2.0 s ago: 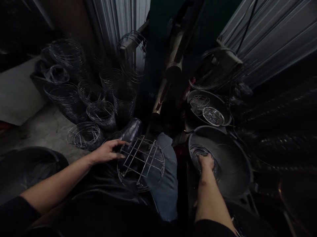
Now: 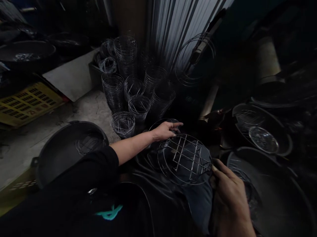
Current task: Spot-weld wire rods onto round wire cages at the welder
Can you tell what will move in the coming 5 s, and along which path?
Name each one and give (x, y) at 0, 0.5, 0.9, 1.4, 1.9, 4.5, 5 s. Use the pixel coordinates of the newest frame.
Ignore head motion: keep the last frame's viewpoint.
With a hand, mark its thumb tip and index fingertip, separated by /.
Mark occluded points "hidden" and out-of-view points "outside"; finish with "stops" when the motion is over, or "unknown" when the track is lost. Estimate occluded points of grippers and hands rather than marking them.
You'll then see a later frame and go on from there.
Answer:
round wire cage: (185, 159) (185, 159) (185, 162) (184, 163) (187, 166) (184, 160) (184, 160)
small wire ring with cross wires: hidden hidden hidden (139, 109) (195, 163) (183, 155) (183, 155)
left hand: (174, 138)/(183, 124) (173, 138)/(184, 124) (163, 158)/(182, 131) (161, 122)/(152, 102) (189, 168)/(200, 154) (176, 122)/(175, 113) (208, 53)/(219, 52)
right hand: (210, 166)/(212, 159) (209, 173)/(207, 162) (198, 183)/(206, 165) (226, 188)/(228, 174) (211, 174)/(210, 162) (233, 160)/(238, 156) unknown

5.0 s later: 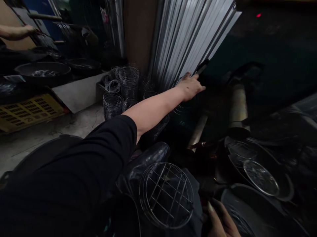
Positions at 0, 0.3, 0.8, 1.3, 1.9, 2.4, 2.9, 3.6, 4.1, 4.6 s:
round wire cage: (167, 196) (167, 196) (170, 196) (172, 196) (170, 198) (159, 192) (179, 195) (175, 199) (175, 196) hidden
large wire ring: (186, 96) (195, 118) (173, 200) (170, 200) (167, 204) (160, 199) hidden hidden hidden hidden
left hand: (193, 92)/(203, 92) (185, 98)/(195, 90) (156, 160)/(161, 154) (160, 172)/(168, 159) (139, 190)/(163, 165) (165, 184)/(168, 173) (172, 191)/(177, 159) (167, 198)/(178, 172) (170, 193)/(177, 169) unknown

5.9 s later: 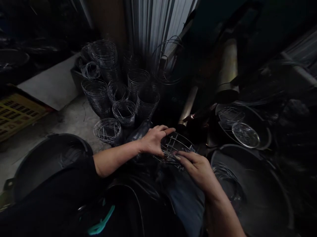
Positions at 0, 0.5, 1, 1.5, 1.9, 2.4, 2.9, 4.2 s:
round wire cage: (177, 149) (180, 135) (186, 126) (186, 122) (186, 119) (171, 139) (183, 134) (188, 120)
bunch of short wire rods: (175, 155) (177, 145) hidden hidden hidden (173, 157) hidden hidden
left hand: (170, 158)/(176, 129) (174, 147)/(176, 119) (179, 134)/(182, 109) (181, 127)/(183, 103) (178, 127)/(175, 100) (167, 149)/(170, 119) (179, 144)/(179, 116) (182, 127)/(176, 99)
right hand: (178, 158)/(172, 156) (181, 147)/(177, 145) (188, 132)/(184, 130) (193, 124)/(193, 119) (184, 143)/(188, 131) (171, 147)/(167, 146) (184, 143)/(179, 140) (182, 148)/(185, 135)

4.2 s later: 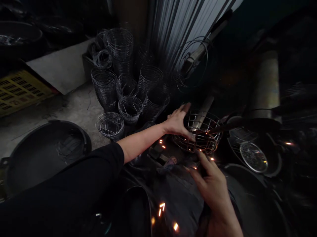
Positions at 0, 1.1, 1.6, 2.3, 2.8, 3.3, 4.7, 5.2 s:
round wire cage: (199, 133) (193, 151) (198, 141) (199, 132) (190, 138) (185, 152) (197, 136) (198, 131)
left hand: (192, 140)/(190, 106) (185, 158)/(192, 129) (193, 145)/(196, 120) (195, 134)/(199, 108) (176, 143)/(175, 118) (174, 157)/(185, 129) (187, 137)/(195, 114) (182, 140)/(183, 108)
right hand: (189, 164)/(194, 150) (194, 164)/(187, 156) (199, 148)/(195, 144) (192, 156)/(201, 143) (181, 177)/(176, 169) (185, 162)/(182, 155) (205, 141)/(203, 135) (188, 168)/(191, 158)

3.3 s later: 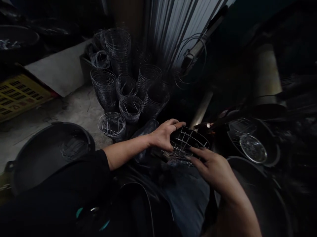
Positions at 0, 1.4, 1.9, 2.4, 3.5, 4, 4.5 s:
round wire cage: (188, 145) (199, 130) (199, 125) (196, 133) (200, 141) (202, 133) (201, 130)
left hand: (178, 150)/(187, 123) (190, 131)/(196, 109) (184, 135)/(184, 103) (180, 139)/(180, 112) (190, 148)/(194, 119) (192, 139)/(196, 113) (193, 134)/(196, 108)
right hand: (189, 154)/(186, 148) (207, 133)/(205, 128) (192, 160)/(194, 151) unknown

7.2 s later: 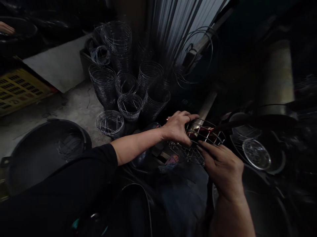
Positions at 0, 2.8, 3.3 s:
left hand: (191, 144)/(200, 117) (129, 114)/(131, 110) (193, 75)/(225, 43)

